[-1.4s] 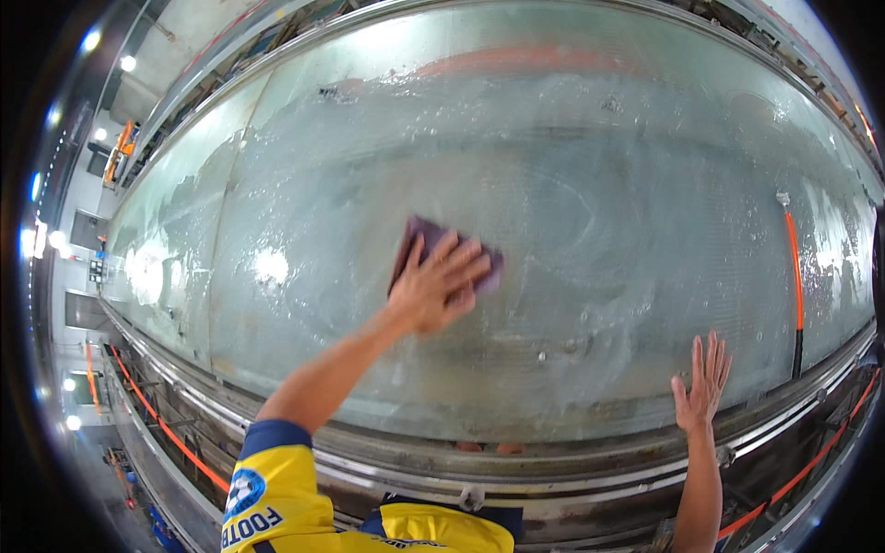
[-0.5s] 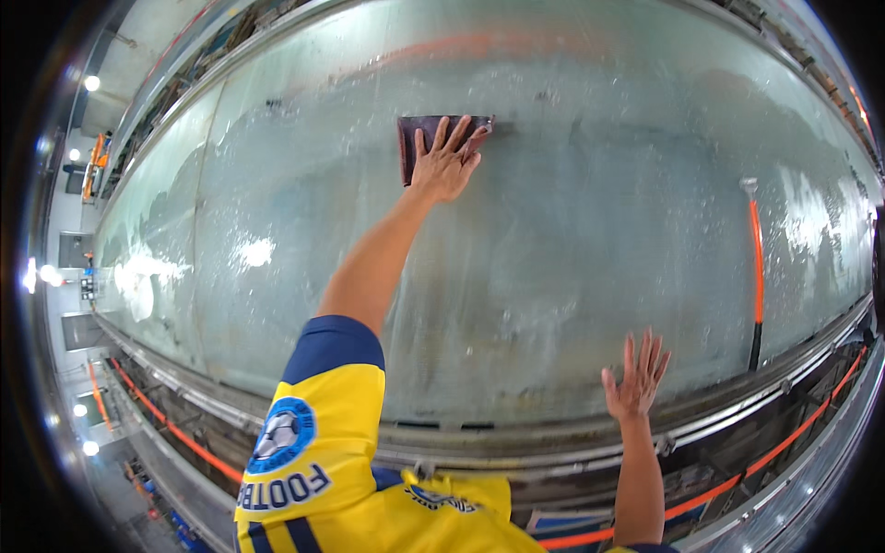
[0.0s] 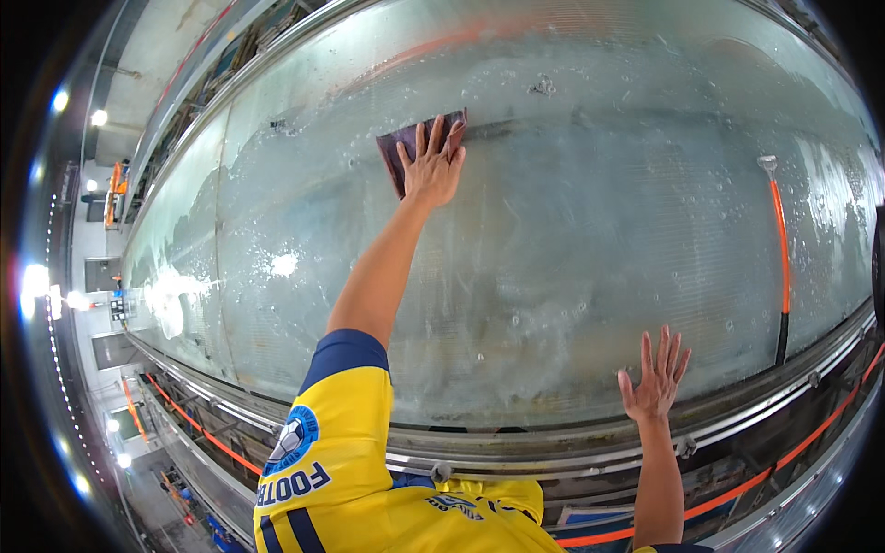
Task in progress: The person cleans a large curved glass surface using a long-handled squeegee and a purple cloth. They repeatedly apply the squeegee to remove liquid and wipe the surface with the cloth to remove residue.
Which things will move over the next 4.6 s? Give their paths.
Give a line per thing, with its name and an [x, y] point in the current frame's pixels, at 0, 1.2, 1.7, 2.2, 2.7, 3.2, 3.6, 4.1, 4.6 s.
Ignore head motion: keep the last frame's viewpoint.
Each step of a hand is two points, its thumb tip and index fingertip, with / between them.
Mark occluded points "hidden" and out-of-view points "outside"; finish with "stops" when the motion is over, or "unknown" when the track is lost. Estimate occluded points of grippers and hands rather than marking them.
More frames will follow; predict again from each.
purple cloth pad: [422, 152] [409, 319] [614, 329] [432, 344] [489, 317] [571, 303] [573, 266] [479, 323] [564, 312]
left hand: [462, 157]/[457, 128] [293, 318]/[277, 302] [313, 348]/[301, 325] [340, 361]/[320, 345] [346, 353]/[324, 339] unknown
right hand: [625, 365]/[648, 328] [401, 353]/[397, 319] [568, 338]/[592, 306] [435, 390]/[422, 362] [490, 351]/[480, 314] [555, 342]/[545, 311] [556, 317]/[550, 281] [481, 361]/[475, 321] [549, 352]/[552, 310]

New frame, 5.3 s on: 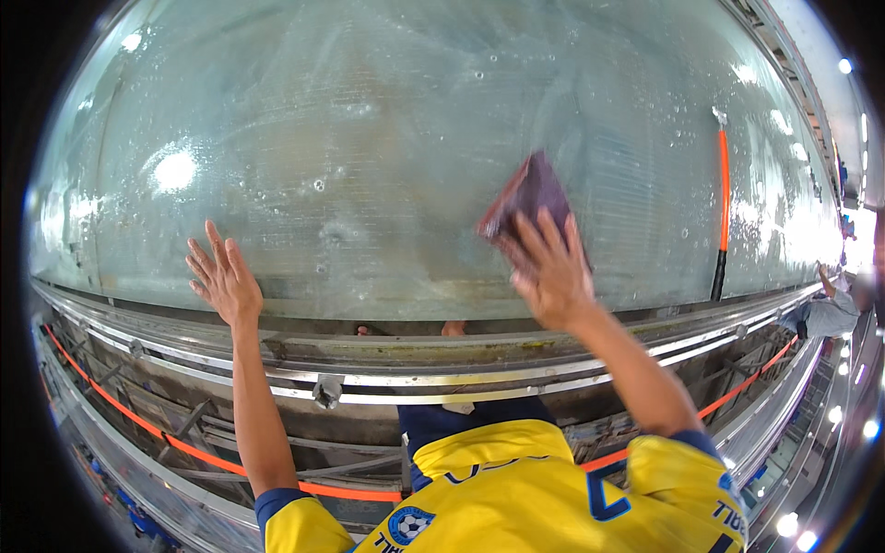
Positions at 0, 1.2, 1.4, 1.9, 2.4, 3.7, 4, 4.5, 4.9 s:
purple cloth pad: [534, 221] [698, 200] [664, 171] [652, 213] [306, 122] [324, 81] [342, 74] [477, 47] [521, 108]
left hand: [230, 244]/[206, 225] [251, 231]/[218, 215] [482, 194]/[471, 144] [317, 41]/[308, 12] [204, 79]/[195, 61] [202, 87]/[195, 66] [206, 76]/[200, 57] [207, 77]/[202, 57] unknown
right hand: [513, 245]/[507, 200] [674, 218]/[684, 196] [642, 184]/[650, 155] [616, 220]/[634, 188] [293, 164]/[280, 128] [318, 98]/[315, 76] [335, 97]/[333, 82] [439, 81]/[440, 64] [475, 133]/[478, 112]

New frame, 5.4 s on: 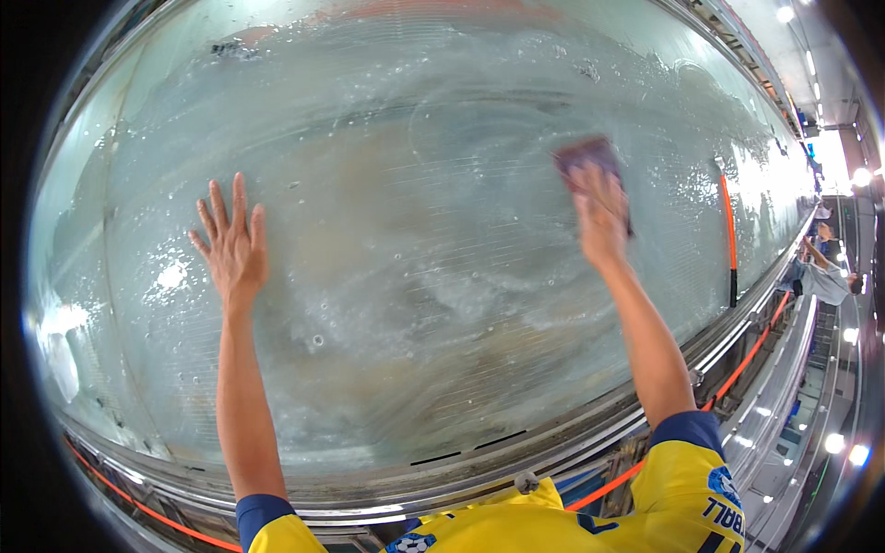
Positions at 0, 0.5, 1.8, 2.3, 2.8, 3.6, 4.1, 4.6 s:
purple cloth pad: [592, 180] [297, 368] [227, 397] [323, 392] [608, 265] [427, 201] [515, 297] [384, 418]
left hand: [254, 210]/[233, 180] [348, 420]/[312, 361] [264, 401]/[243, 374] [353, 413]/[351, 384] [620, 296]/[628, 275] [466, 235]/[462, 197] [525, 326]/[539, 296] [416, 438]/[417, 408]
right hand: [571, 207]/[570, 178] [332, 419]/[306, 402] [612, 297]/[636, 271] [449, 406]/[434, 373] [657, 303]/[673, 280] [643, 310]/[667, 286] [642, 296]/[665, 280] [468, 373]/[447, 349]

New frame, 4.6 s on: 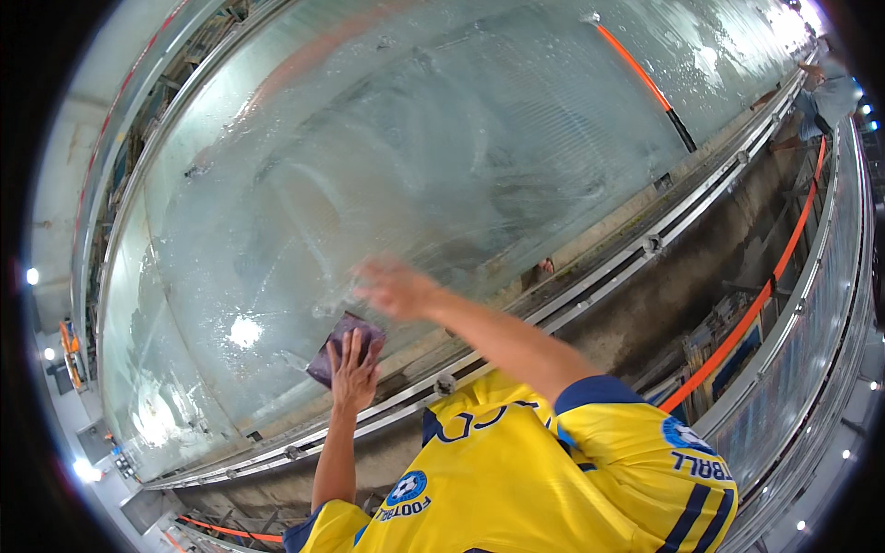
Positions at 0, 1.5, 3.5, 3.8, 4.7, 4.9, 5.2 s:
purple cloth pad: [346, 351] [493, 234] [651, 121] [683, 131] [425, 190] [454, 195] [456, 191]
orange long-handled squeegee: [647, 80] [702, 75] [737, 73] [764, 86] [695, 50] [657, 59] [563, 110]
left hand: [376, 365]/[372, 341] [534, 254]/[527, 233] [678, 133]/[675, 123] [707, 156]/[707, 148] [463, 190]/[441, 168] [515, 183]/[488, 171] [597, 198]/[587, 205]
right hand: [377, 298]/[361, 285] [697, 119]/[701, 128] [721, 98]/[721, 100] [753, 108]/[753, 109] [702, 98]/[696, 96] [675, 125]/[667, 122] [614, 207]/[597, 176]

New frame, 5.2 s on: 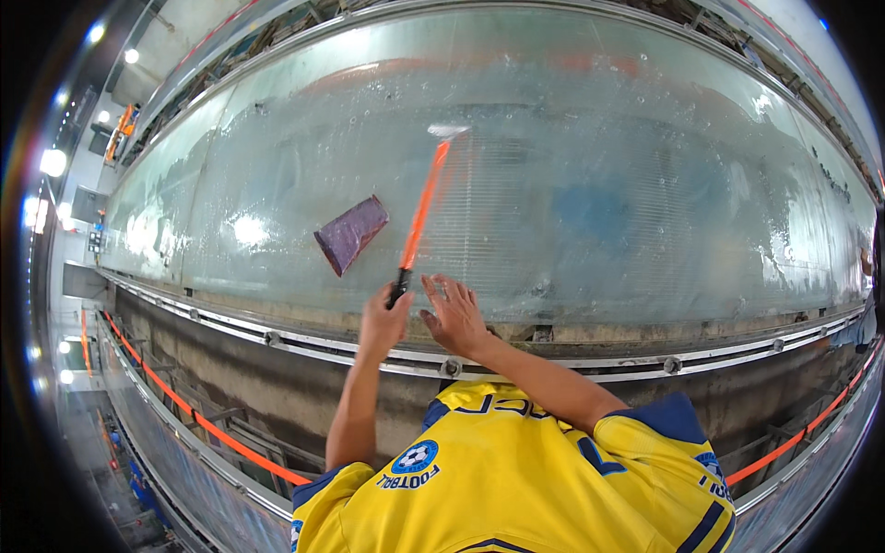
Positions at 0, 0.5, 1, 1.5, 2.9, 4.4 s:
orange long-handled squeegee: [422, 212] [324, 373] [460, 236] [362, 323] [312, 351] [588, 328]
left hand: [410, 295]/[409, 297] [279, 428]/[275, 423] [396, 236]/[374, 237] [297, 381]/[294, 365] [232, 375]/[229, 368] [554, 367]/[538, 353]
right hand: [429, 313]/[428, 280] [347, 349]/[360, 348] [493, 227]/[491, 227] [388, 297]/[400, 298] [353, 338]/[362, 335] [595, 310]/[597, 308]

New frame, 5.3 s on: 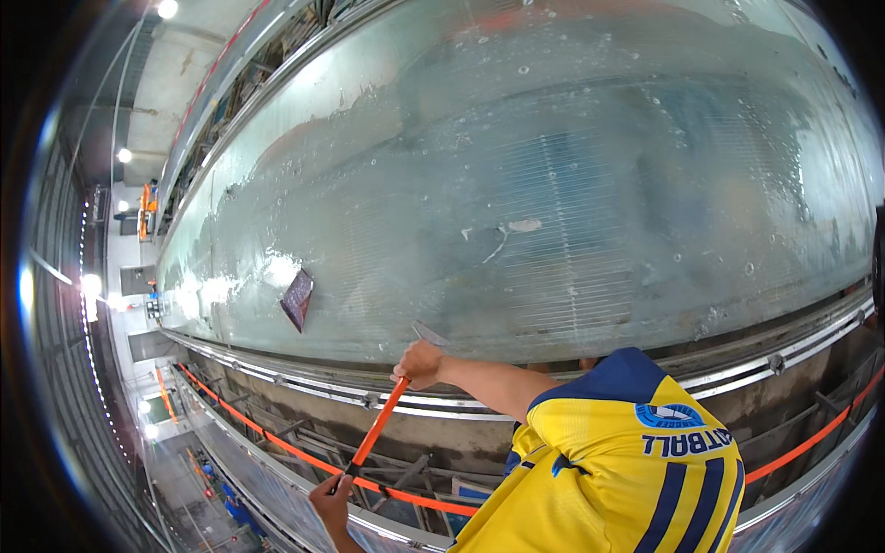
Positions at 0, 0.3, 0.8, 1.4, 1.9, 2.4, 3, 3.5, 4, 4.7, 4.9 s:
orange long-handled squeegee: [383, 416] [374, 332] [644, 264] [353, 391] [616, 312] [593, 265] [693, 379] [707, 296] [711, 231] [494, 165] [575, 207]
left hand: [347, 478]/[343, 476] [302, 386]/[295, 380] [584, 313]/[569, 300] [304, 438]/[300, 436] [551, 361]/[534, 345] [616, 374]/[603, 337] [683, 348]/[663, 338] [676, 243]/[662, 250] [660, 211]/[656, 207] [463, 168]/[457, 167] [535, 196]/[525, 198]
right hand: [398, 377]/[409, 375] [409, 296]/[419, 298] [664, 225]/[672, 237] [382, 367]/[389, 365] [647, 272]/[655, 282] [586, 328]/[581, 327] [709, 461]/[723, 428] [766, 395]/[774, 364] [793, 300]/[789, 278] [550, 178]/[551, 153] [658, 252]/[658, 226]

